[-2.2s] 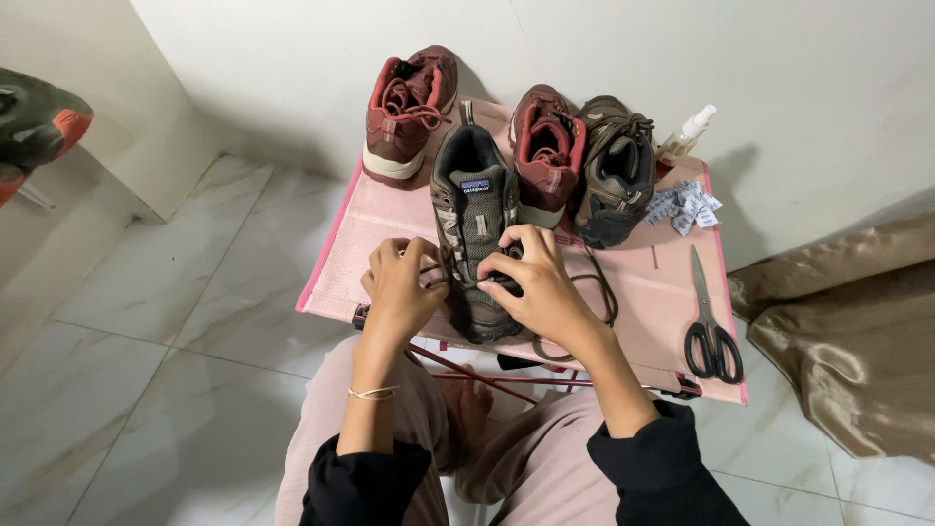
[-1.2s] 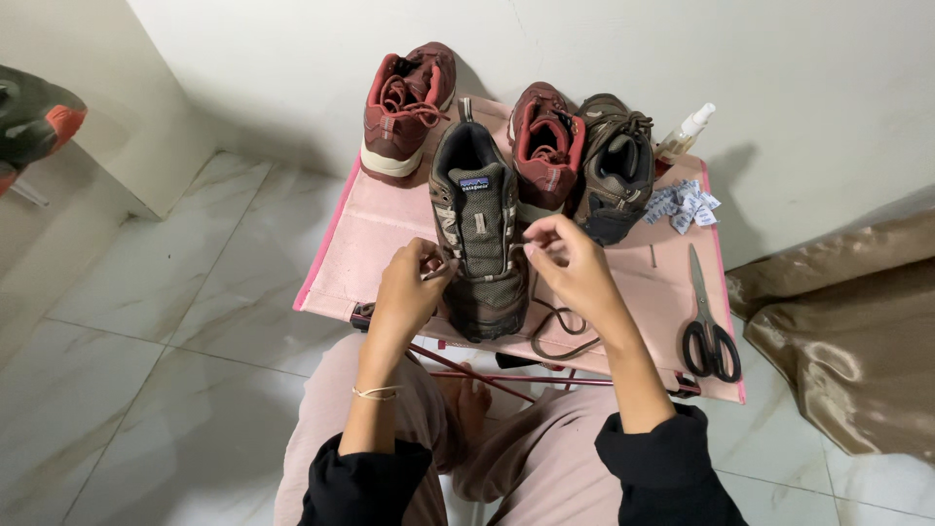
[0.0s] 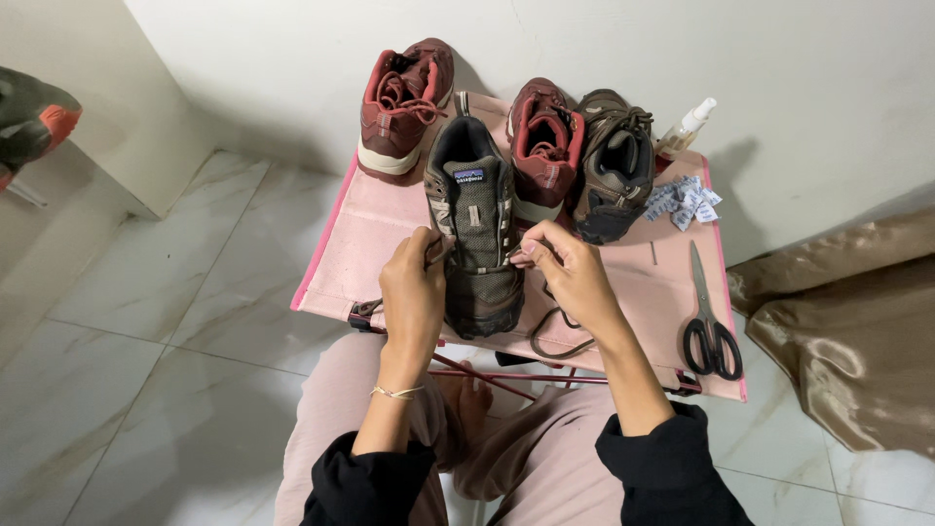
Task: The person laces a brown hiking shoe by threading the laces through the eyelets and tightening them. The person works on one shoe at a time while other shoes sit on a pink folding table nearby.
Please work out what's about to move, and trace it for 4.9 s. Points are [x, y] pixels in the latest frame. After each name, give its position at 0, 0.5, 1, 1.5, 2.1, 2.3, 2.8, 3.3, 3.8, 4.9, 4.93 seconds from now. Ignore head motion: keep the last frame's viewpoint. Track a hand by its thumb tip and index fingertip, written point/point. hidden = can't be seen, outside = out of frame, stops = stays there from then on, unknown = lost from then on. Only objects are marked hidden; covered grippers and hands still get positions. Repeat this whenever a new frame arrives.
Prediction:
brown shoelace: [494, 270] [490, 283] [479, 283] [482, 264] [492, 264] [474, 257] [484, 271] [483, 271] [457, 272] stops
left hand: [450, 243]/[441, 249] [452, 245]/[441, 253] [420, 258]/[368, 214] [503, 267]/[519, 254] [492, 259]/[497, 259] [405, 229]/[412, 235] [471, 256]/[476, 256] [497, 279]/[508, 272] [439, 316]/[438, 295] [478, 284]/[487, 282] [470, 284]/[479, 282]
right hand: [519, 239]/[512, 249] [522, 248]/[520, 262] [530, 240]/[523, 242] [510, 261]/[497, 248] [505, 267]/[500, 253] [545, 242]/[540, 233] [508, 266]/[500, 259] [500, 266]/[494, 261] [518, 259]/[510, 255] [493, 276]/[490, 269] [500, 272]/[497, 266]

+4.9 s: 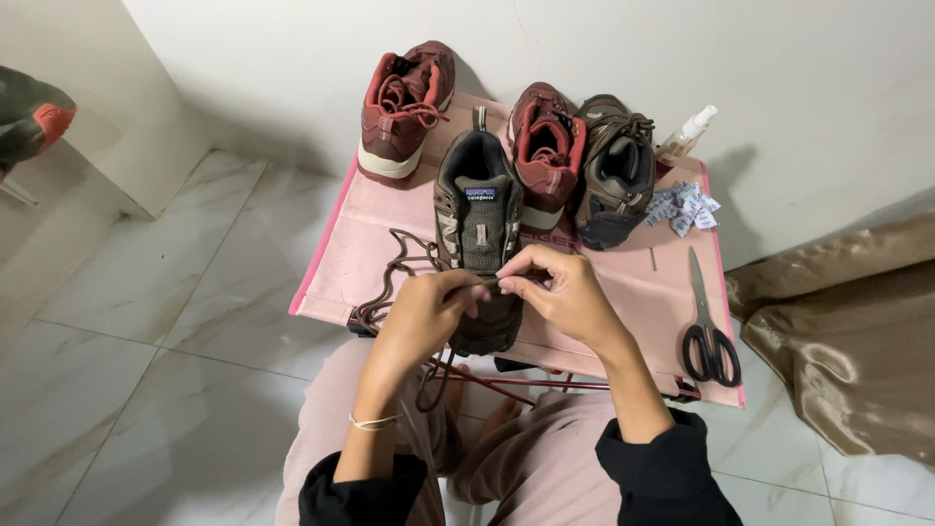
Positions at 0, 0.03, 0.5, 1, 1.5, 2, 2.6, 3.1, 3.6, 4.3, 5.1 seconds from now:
brown shoelace: [460, 285] [461, 285] [458, 289] [459, 287] [456, 285] [454, 282] [445, 285] [438, 287] stops
left hand: [480, 291]/[489, 289] [472, 290]/[481, 289] [496, 305]/[501, 283] [490, 295]/[491, 269] [492, 289]/[502, 278] [457, 268]/[461, 274] [448, 276]/[443, 277] [439, 274]/[433, 273] [446, 279]/[440, 279] stops
right hand: [496, 283]/[493, 276] [502, 279]/[500, 273] [494, 292]/[491, 288] [502, 286]/[498, 278] [503, 277]/[502, 270] [503, 260]/[498, 254] [484, 271]/[471, 267] [477, 274]/[465, 260] [465, 285]/[460, 272] [471, 273]/[464, 267] [459, 269]/[455, 260]

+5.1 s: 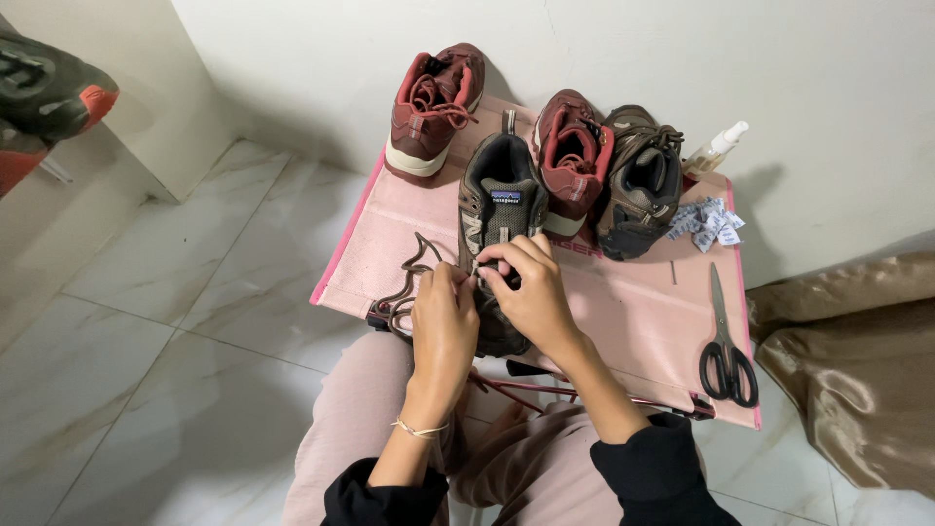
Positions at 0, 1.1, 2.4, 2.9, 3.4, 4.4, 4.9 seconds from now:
brown shoelace: [456, 288] [459, 288] [463, 286] [478, 289] [470, 292] [466, 304] [465, 302]
left hand: [470, 281]/[462, 285] [472, 268]/[464, 267] [471, 277]/[471, 271] [467, 267]/[463, 270] [475, 263]/[473, 256] [436, 246]/[440, 246] [442, 270]/[444, 269]
right hand: [483, 269]/[481, 260] [486, 267]/[487, 264] [494, 269]/[486, 250] [525, 237]/[529, 240] [503, 277]/[507, 274] [502, 284]/[502, 278] [503, 289]/[504, 279]

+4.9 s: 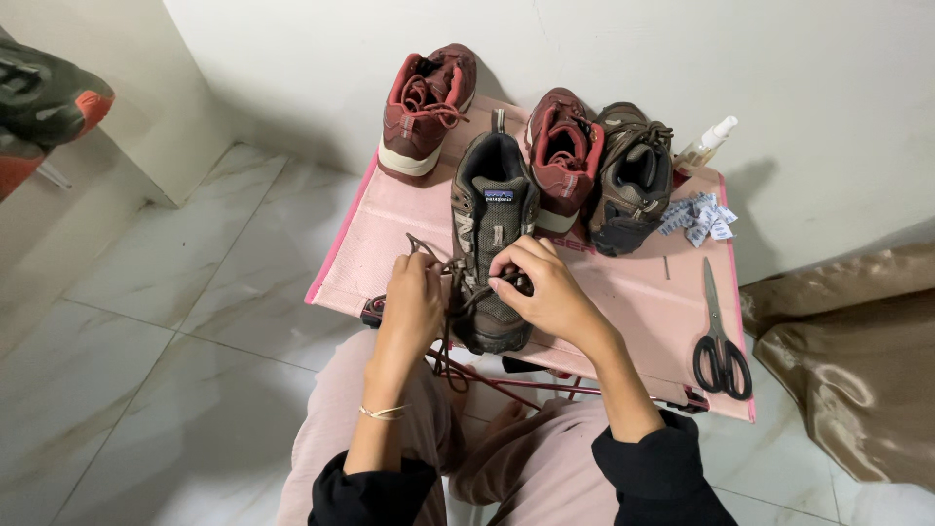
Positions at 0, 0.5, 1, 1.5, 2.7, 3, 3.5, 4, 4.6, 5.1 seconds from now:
brown shoelace: [457, 300] [456, 300] [452, 298] [457, 300] [453, 299] [455, 301] [452, 298] [456, 301] [445, 285] [453, 298]
left hand: [435, 268]/[437, 267] [456, 258]/[458, 265] [405, 240]/[411, 249] [453, 261]/[453, 261] [438, 251]/[423, 254] [457, 262]/[454, 266] [430, 247]/[442, 250] [451, 258]/[451, 264] [389, 233]/[413, 232] [447, 248]/[448, 254]

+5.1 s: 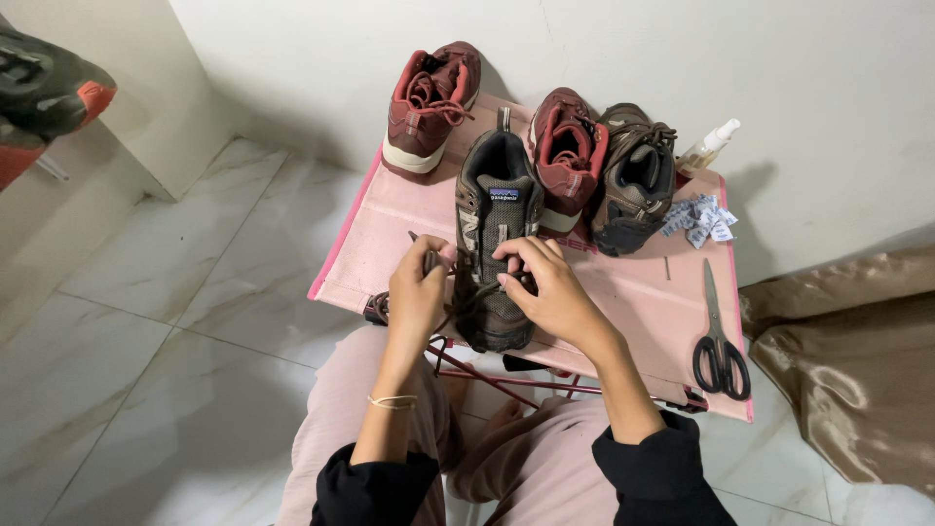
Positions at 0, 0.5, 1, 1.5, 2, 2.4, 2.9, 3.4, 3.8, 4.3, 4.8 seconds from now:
brown shoelace: [457, 297] [460, 294] [456, 287] [459, 294] [456, 288] [455, 291] [459, 288] [448, 275] [460, 281] stops
left hand: [452, 247]/[453, 252] [469, 266]/[461, 257] [431, 249]/[447, 241] [457, 259]/[455, 260] [444, 250]/[457, 249] [444, 250]/[450, 255] [449, 278]/[450, 263] [396, 221]/[410, 237] [462, 267]/[458, 261] [417, 232]/[427, 236] [456, 248]/[454, 259]
right hand: [504, 282]/[496, 258] [504, 281]/[496, 258] [505, 281]/[497, 258] [504, 282]/[496, 257] [506, 281]/[497, 257] [505, 282]/[496, 257] [505, 284]/[496, 258] [505, 292]/[498, 259] [504, 294]/[499, 261] [504, 294]/[506, 276] [503, 292]/[505, 279]

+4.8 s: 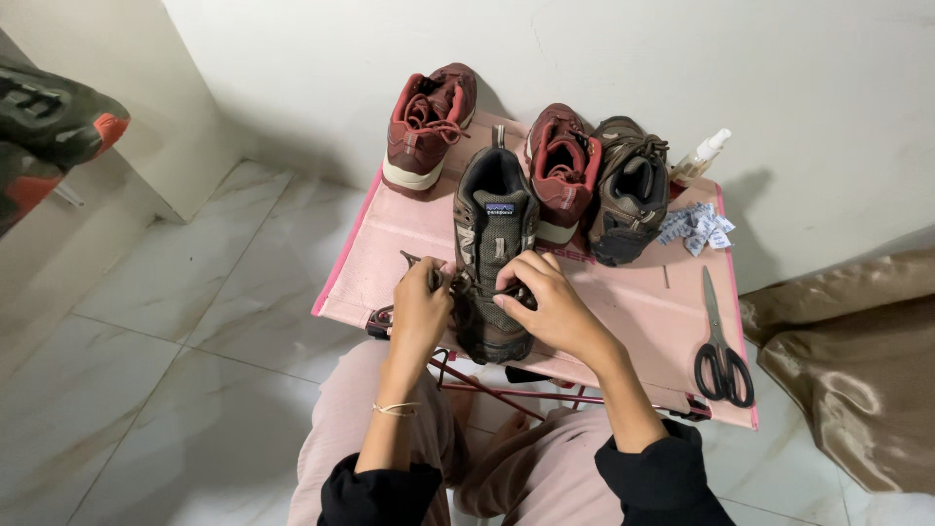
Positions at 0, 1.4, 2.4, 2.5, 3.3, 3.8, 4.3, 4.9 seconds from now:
left hand: [455, 263]/[454, 273] [450, 260]/[452, 270] [464, 277]/[464, 266] [464, 278]/[466, 267] [465, 276]/[465, 269] [459, 264]/[461, 261] [447, 291]/[469, 261] [471, 271]/[463, 271]
right hand: [501, 304]/[503, 291] [498, 277]/[496, 290] [506, 293]/[504, 280] stops

